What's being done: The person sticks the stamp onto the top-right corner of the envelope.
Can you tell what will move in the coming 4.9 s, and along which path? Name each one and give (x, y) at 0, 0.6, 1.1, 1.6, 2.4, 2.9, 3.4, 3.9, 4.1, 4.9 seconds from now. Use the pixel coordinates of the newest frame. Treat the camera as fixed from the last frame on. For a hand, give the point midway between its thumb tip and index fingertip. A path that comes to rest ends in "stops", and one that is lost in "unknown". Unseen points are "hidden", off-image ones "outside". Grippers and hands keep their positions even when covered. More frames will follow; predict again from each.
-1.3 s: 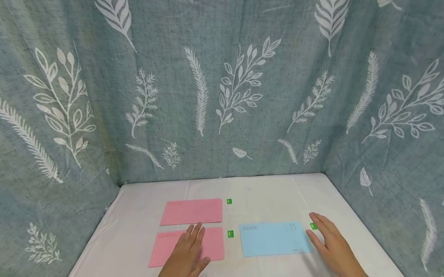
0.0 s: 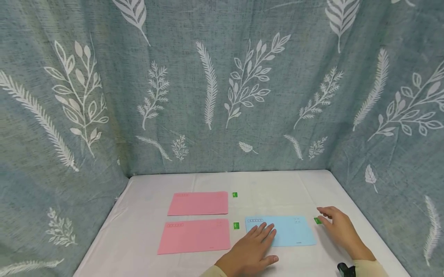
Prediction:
green postage stamp: (317, 221) (317, 220) (317, 219) (316, 218) (317, 221) (315, 220) (316, 220) (315, 220) (315, 220) (299, 220)
left hand: (267, 239) (278, 246) (281, 243) unknown
right hand: (306, 211) (306, 216) (306, 216) (305, 216) (305, 218) (304, 217) (305, 215) (305, 213) (306, 213) (289, 213)

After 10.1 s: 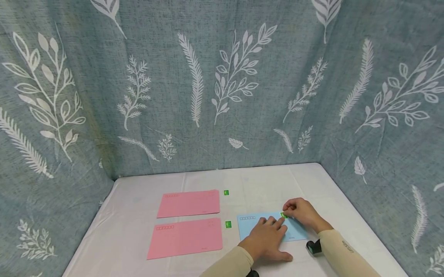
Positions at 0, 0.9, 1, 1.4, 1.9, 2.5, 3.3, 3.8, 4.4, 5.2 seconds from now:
left hand: (278, 240) (280, 240) (279, 240) (279, 240) (279, 241) (279, 241) (277, 242) (274, 247) (268, 242) (216, 221)
right hand: (274, 210) (274, 209) (274, 209) (274, 209) (274, 209) (274, 209) (273, 205) (275, 202) (272, 198) (266, 196)

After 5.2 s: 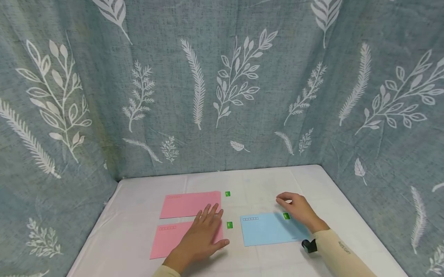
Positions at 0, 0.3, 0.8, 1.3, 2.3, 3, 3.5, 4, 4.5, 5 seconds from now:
left hand: (217, 221) (203, 220) (188, 217) (184, 218) (183, 222) (187, 236) (191, 239) (193, 240) (196, 239) (197, 239)
right hand: (266, 197) (262, 194) (256, 197) (247, 202) (237, 205) (227, 215) (223, 219) stops

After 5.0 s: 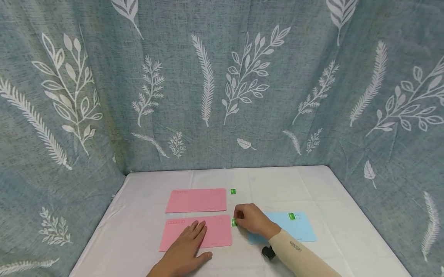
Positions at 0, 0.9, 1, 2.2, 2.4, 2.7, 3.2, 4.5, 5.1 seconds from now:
green postage stamp: (235, 222) (234, 221) (232, 221) (218, 219) stops
right hand: (227, 218) (226, 214) (224, 214) (211, 212) (209, 212) (209, 213) stops

